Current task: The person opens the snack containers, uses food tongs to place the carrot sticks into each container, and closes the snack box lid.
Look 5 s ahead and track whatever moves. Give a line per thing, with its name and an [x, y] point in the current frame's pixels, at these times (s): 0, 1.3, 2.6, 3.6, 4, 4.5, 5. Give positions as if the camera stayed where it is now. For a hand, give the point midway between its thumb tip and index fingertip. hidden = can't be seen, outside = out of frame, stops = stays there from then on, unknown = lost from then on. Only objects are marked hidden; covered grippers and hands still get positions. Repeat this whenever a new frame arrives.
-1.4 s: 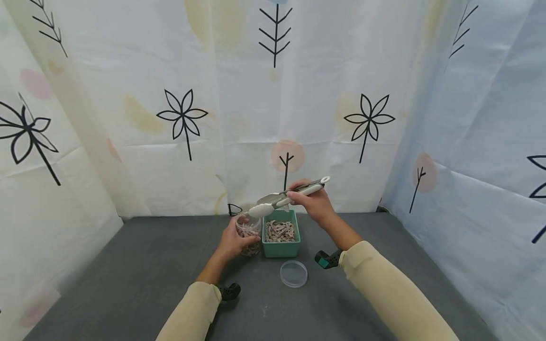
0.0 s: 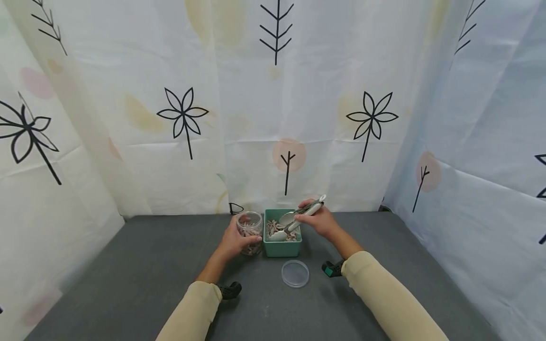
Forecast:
white and steel food tongs: [298, 217] [302, 215] [286, 197] [301, 204] [301, 213] stops
right hand: [296, 214] [300, 210] [283, 192] [302, 198] [299, 207] [298, 213] [298, 214]

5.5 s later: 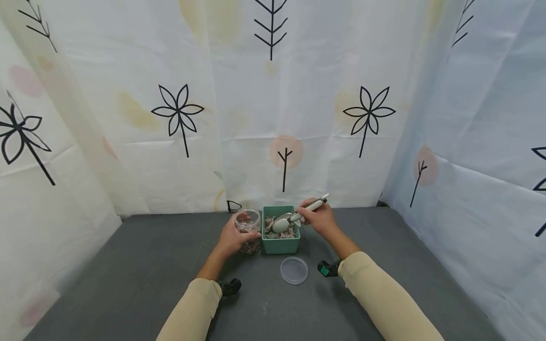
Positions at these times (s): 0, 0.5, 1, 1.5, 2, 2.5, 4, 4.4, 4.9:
white and steel food tongs: [299, 213] [302, 210] [304, 197] [294, 190] [279, 193] [292, 192] [294, 216] stops
right hand: [297, 209] [300, 206] [302, 193] [291, 184] [278, 189] [292, 187] [294, 211] [289, 210] [289, 210]

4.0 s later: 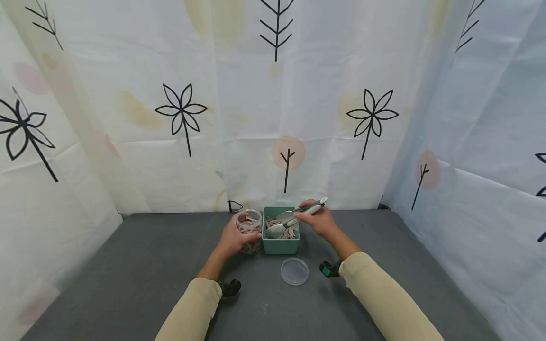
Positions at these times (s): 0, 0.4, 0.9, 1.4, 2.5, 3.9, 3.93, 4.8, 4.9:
white and steel food tongs: [296, 217] [293, 214] [294, 213] [296, 212] [299, 195] [299, 196] [300, 196] [304, 210] [304, 209]
right hand: [296, 212] [291, 211] [291, 211] [294, 209] [296, 191] [298, 192] [299, 192] [303, 204] [303, 204]

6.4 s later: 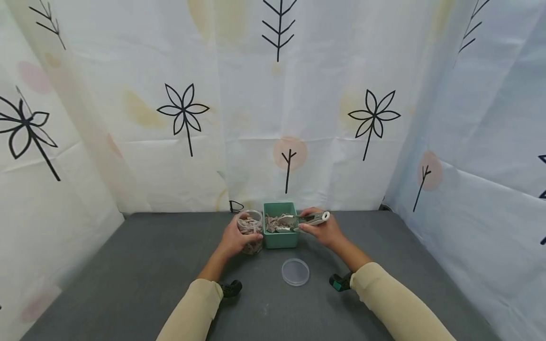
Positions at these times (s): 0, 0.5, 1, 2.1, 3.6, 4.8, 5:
white and steel food tongs: [303, 222] [303, 217] [306, 205] [281, 199] [295, 198] [293, 211] [293, 211]
right hand: [299, 222] [300, 216] [303, 204] [278, 197] [294, 194] [291, 204] [292, 205]

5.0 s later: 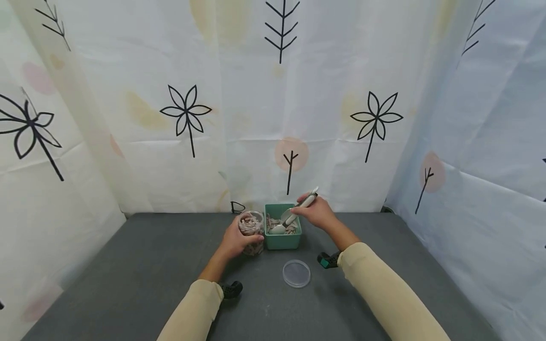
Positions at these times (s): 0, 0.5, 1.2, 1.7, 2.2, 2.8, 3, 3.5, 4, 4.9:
white and steel food tongs: [295, 212] [296, 212] [297, 212] [299, 212] [307, 202] [291, 194] [286, 198] [282, 203] stops
right hand: [294, 207] [295, 207] [296, 209] [299, 208] [305, 197] [290, 190] [283, 194] [281, 198] stops

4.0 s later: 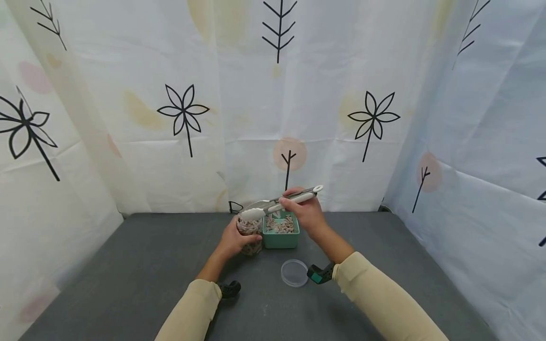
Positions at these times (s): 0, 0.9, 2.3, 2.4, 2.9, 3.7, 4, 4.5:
white and steel food tongs: [281, 203] [279, 205] [338, 202] [343, 203] [349, 218] [354, 233] [353, 240] [352, 242]
right hand: [280, 199] [280, 200] [342, 197] [347, 199] [351, 213] [367, 233] [371, 243] [371, 249]

